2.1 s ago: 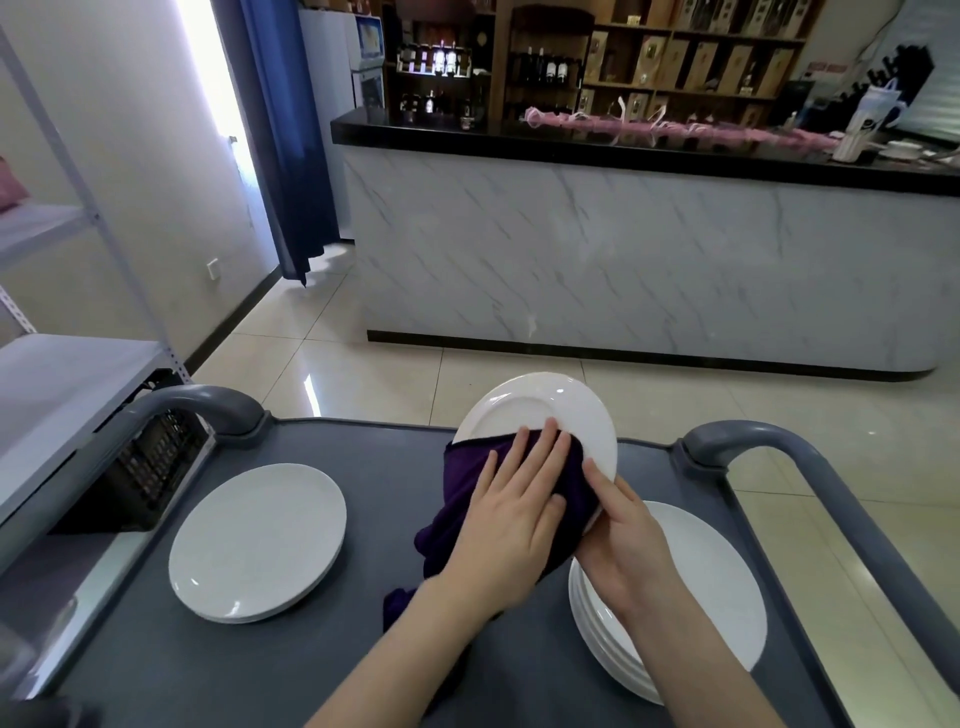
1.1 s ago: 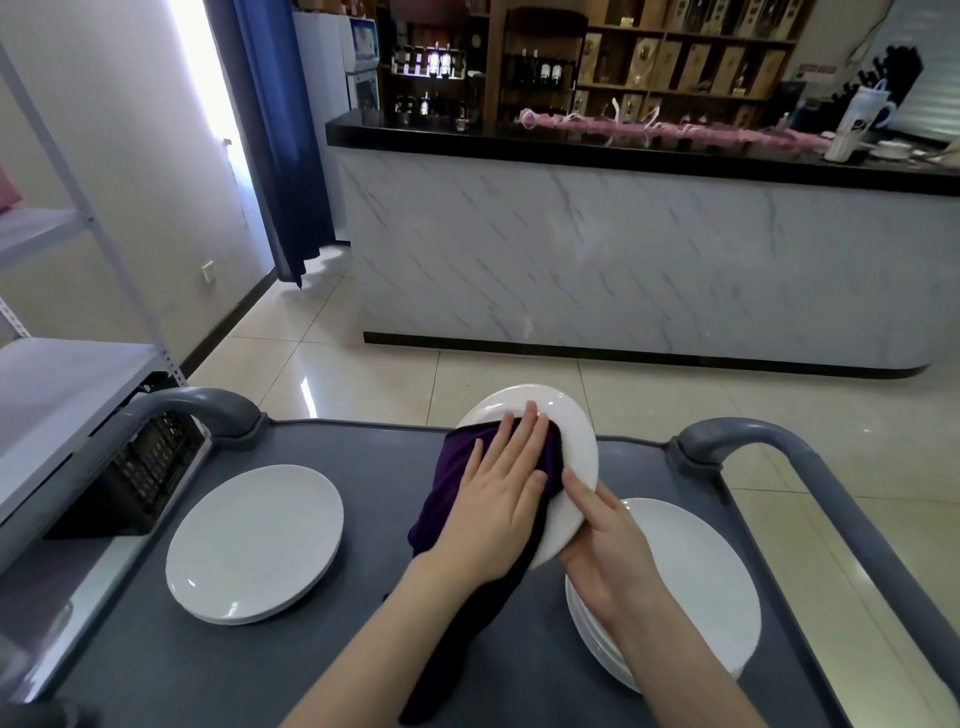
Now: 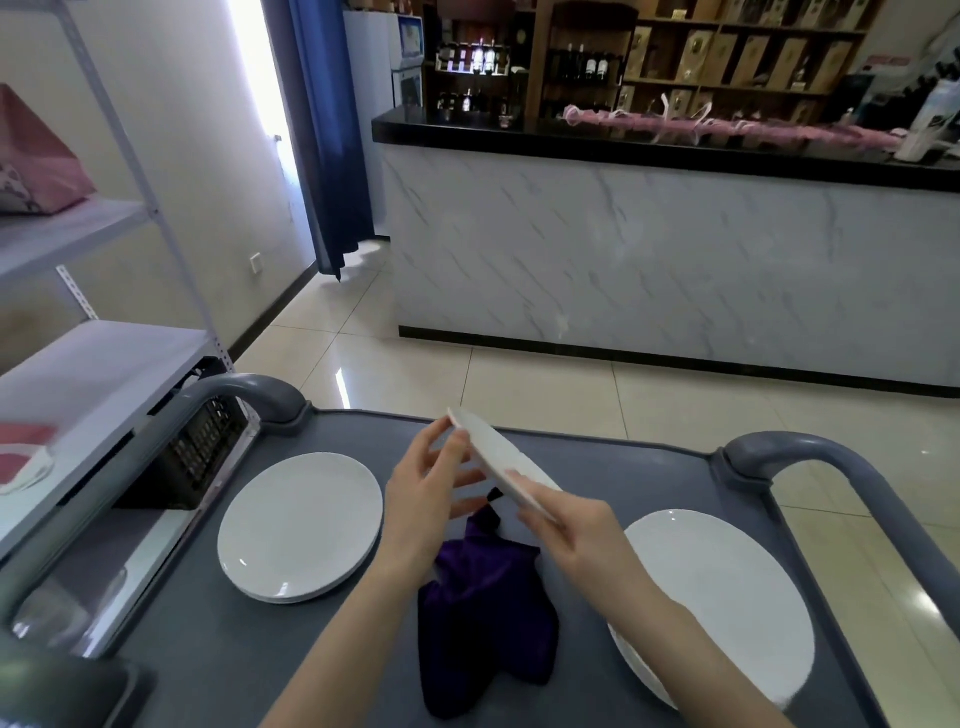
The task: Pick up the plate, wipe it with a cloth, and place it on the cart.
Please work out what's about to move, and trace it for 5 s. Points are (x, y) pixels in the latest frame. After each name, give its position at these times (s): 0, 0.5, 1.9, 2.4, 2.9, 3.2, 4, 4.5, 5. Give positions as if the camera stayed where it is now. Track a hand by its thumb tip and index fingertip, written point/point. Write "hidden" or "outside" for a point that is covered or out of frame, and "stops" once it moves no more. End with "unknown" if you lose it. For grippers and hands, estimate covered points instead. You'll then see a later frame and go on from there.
white round plate: (507, 465) (429, 478) (296, 521) stops
white round plate: (715, 606) (715, 606) (715, 606) (715, 606) (715, 606) (684, 601) (649, 572) (611, 557) (590, 547)
purple cloth: (485, 612) (485, 612) (485, 612) (485, 612) (485, 612) (485, 612) (485, 612) (500, 615) (466, 600)
left hand: (463, 433)/(456, 415) (365, 494)/(365, 460) (217, 549)/(227, 520) (286, 515)/(297, 489) (596, 557)/(598, 541) (634, 582)/(627, 547) (584, 570)/(583, 537) (517, 606)/(509, 565) (461, 503)/(459, 508)
right hand: (523, 511)/(503, 473) (450, 506)/(448, 465) (368, 520)/(365, 490) (420, 502)/(417, 486) (716, 568)/(715, 544) (767, 606)/(775, 567) (736, 561)/(726, 527) (691, 545)/(683, 518) (668, 530)/(660, 505)

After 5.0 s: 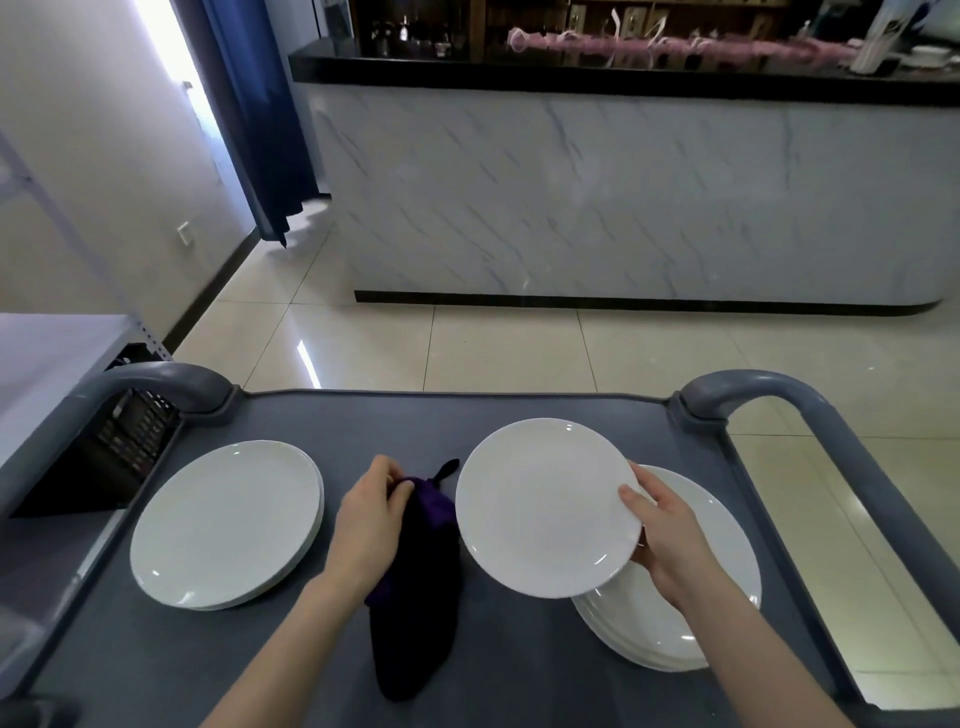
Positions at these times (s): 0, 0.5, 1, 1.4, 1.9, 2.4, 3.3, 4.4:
white round plate: (549, 507) (516, 487) (501, 467) (528, 471) (505, 459) (541, 447) (582, 510) (561, 522)
purple cloth: (415, 582) (464, 516) (472, 509) (451, 511) (490, 526) (487, 548) (541, 563) (480, 567)
left hand: (404, 481)/(401, 487) (517, 503)/(538, 495) (549, 535)/(571, 478) (490, 456)/(492, 405) (546, 480)/(564, 425) (498, 471)/(503, 411) (532, 423)/(543, 394) (513, 424)/(515, 407)
right hand: (622, 486)/(614, 461) (584, 467)/(564, 459) (580, 458)/(554, 447) (603, 466)/(590, 445) (576, 461)/(559, 436) (611, 450)/(604, 422) (601, 461)/(569, 430) (588, 434)/(573, 431)

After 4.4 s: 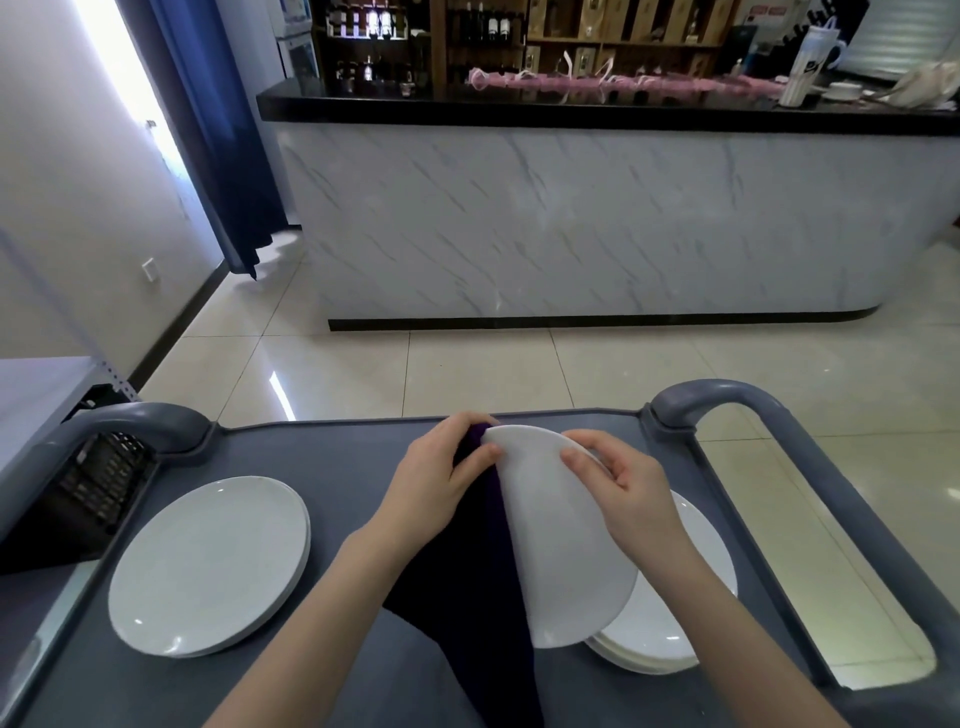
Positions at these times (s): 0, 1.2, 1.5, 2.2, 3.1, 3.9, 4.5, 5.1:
white round plate: (546, 536) (552, 521) (539, 533) (526, 524) (518, 513) (510, 522) (507, 511) (515, 489)
purple cloth: (471, 585) (459, 556) (459, 559) (448, 576) (448, 578) (417, 580) (436, 575) (440, 559)
left hand: (495, 444)/(496, 428) (478, 458)/(486, 422) (495, 452)/(498, 427) (472, 458)/(471, 442) (451, 455)/(449, 436) (445, 455)/(444, 444) (431, 465)/(430, 452) (449, 426)/(444, 416)
right hand: (565, 449)/(551, 447) (601, 434)/(590, 426) (551, 441)/(532, 438) (541, 454)/(553, 444) (558, 433)/(543, 443) (538, 443)/(540, 437) (566, 444)/(564, 480) (566, 413)/(570, 454)

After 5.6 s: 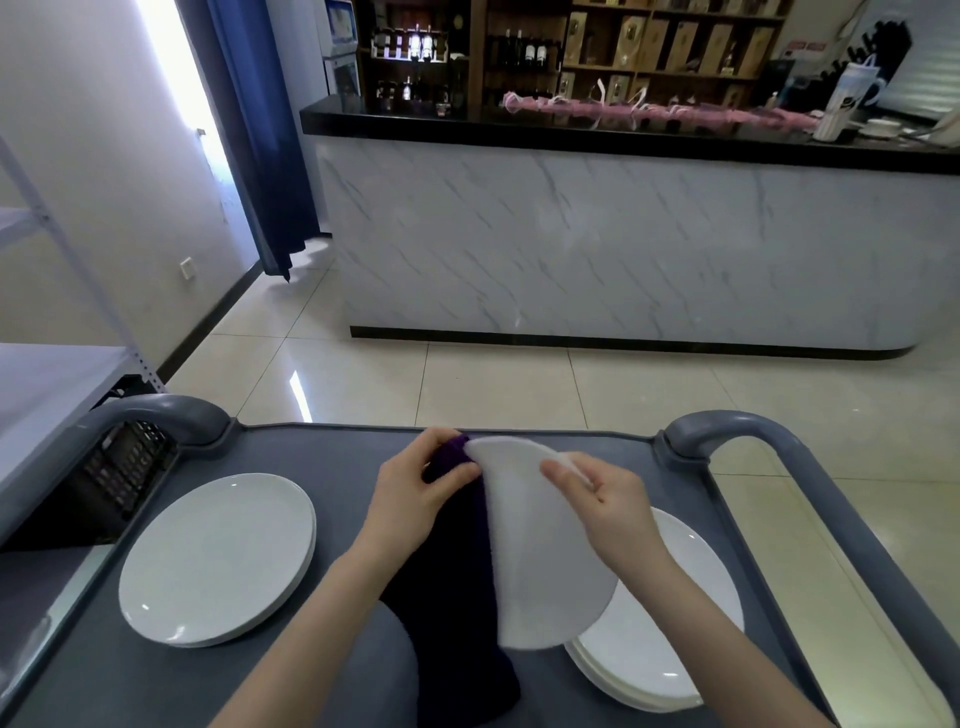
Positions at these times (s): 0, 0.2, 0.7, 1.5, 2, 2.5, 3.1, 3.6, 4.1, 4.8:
white round plate: (530, 542) (529, 544) (518, 547) (509, 508) (513, 482) (512, 546) (491, 482) (496, 493) (493, 473) (491, 484)
purple cloth: (450, 591) (445, 576) (422, 583) (443, 595) (447, 584) (402, 586) (433, 595) (416, 580) (437, 612) (416, 589)
left hand: (476, 467)/(473, 451) (493, 465)/(489, 447) (477, 474)/(475, 459) (436, 460)/(433, 447) (434, 450)/(429, 442) (473, 470)/(470, 454) (416, 461)/(411, 452) (428, 441)/(419, 426) (416, 476)/(412, 477) (386, 460)/(391, 465)
right hand: (546, 462)/(546, 486) (544, 458)/(541, 481) (530, 476)/(533, 473) (569, 440)/(561, 469) (594, 434)/(576, 457) (507, 453)/(501, 461) (568, 428)/(568, 470) (556, 416)/(540, 434) (562, 468)/(573, 427) (547, 526)/(494, 514)

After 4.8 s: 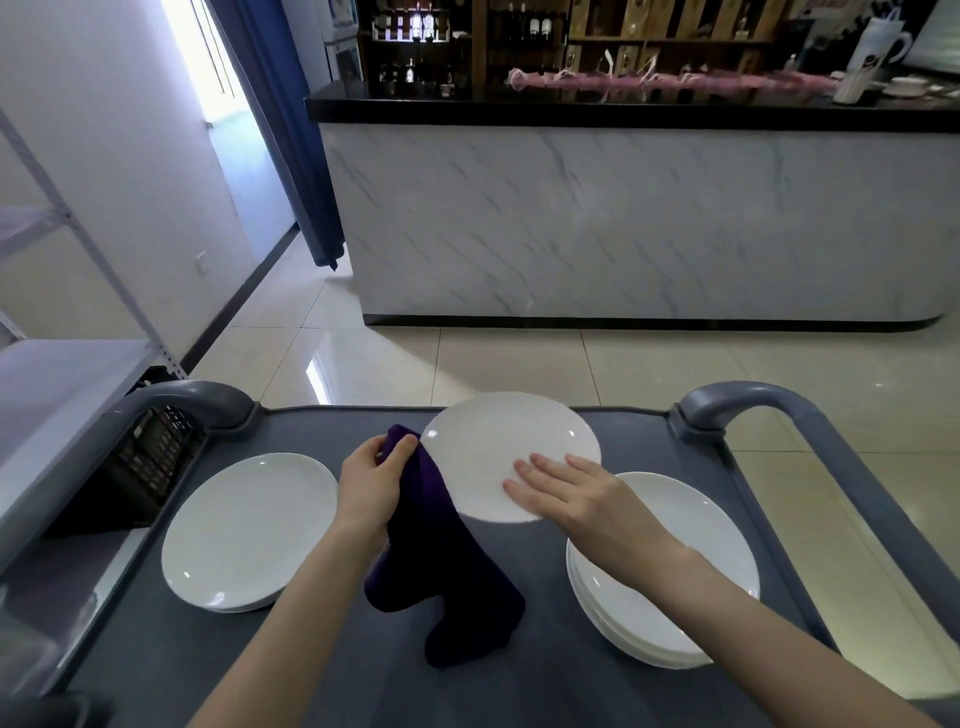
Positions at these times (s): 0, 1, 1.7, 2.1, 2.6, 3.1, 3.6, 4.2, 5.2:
white round plate: (509, 455) (537, 479) (522, 468) (551, 445) (524, 469) (561, 426) (534, 463) (555, 480) (356, 524)
purple cloth: (439, 555) (460, 507) (474, 529) (469, 583) (479, 549) (489, 587) (495, 552) (481, 607) (464, 591)
left hand: (406, 434)/(411, 439) (537, 452)/(561, 405) (533, 458)/(553, 407) (469, 475)/(483, 426) (541, 442)/(557, 394) (488, 493)/(488, 436) (558, 446)/(573, 398) (489, 479)/(485, 430) (281, 572)/(257, 537)
right hand: (565, 493)/(513, 482) (577, 468)/(555, 459) (568, 460)/(542, 449) (592, 445)/(569, 435) (566, 468)/(542, 455) (601, 434)/(583, 426) (576, 463)/(552, 445) (585, 484)/(564, 488) (416, 550)/(407, 499)

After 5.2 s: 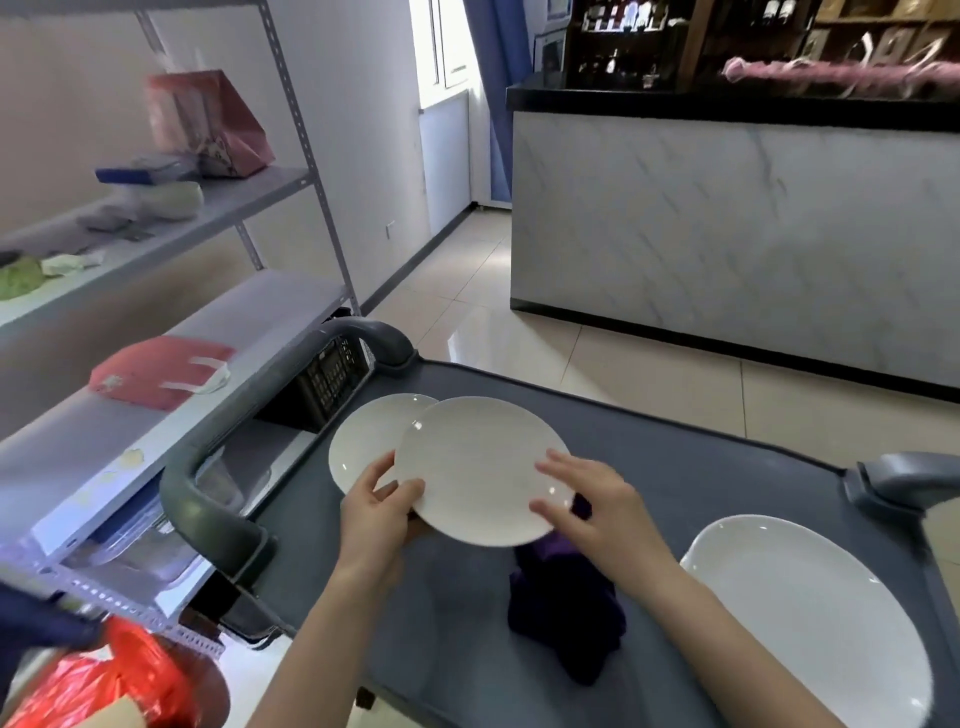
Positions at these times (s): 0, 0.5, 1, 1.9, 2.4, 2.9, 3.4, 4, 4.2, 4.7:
white round plate: (485, 470) (408, 447) (394, 445) stops
white round plate: (807, 627) (807, 627) (807, 627) (807, 627) (807, 627) (780, 624) (747, 562) (688, 548) (679, 556) (660, 542)
purple cloth: (564, 597) (564, 597) (564, 597) (564, 597) (564, 597) (564, 597) (564, 597) (564, 597) (566, 580) (557, 559)
left hand: (418, 488)/(407, 453) (348, 454)/(346, 425) (338, 445)/(340, 423) (405, 421)/(415, 402) (685, 530)/(690, 519) (702, 582)/(703, 547) (661, 530)/(663, 504) (569, 494)/(556, 479) (584, 508)/(568, 481) (548, 455)/(534, 449)
right hand: (532, 509)/(533, 462) (470, 471)/(460, 441) (445, 467)/(442, 440) (527, 445)/(528, 431) (833, 586)/(839, 568) (897, 667)/(910, 628) (852, 588)/(859, 551) (773, 556)/(768, 532) (758, 559)/(747, 542) (735, 543)/(724, 525)

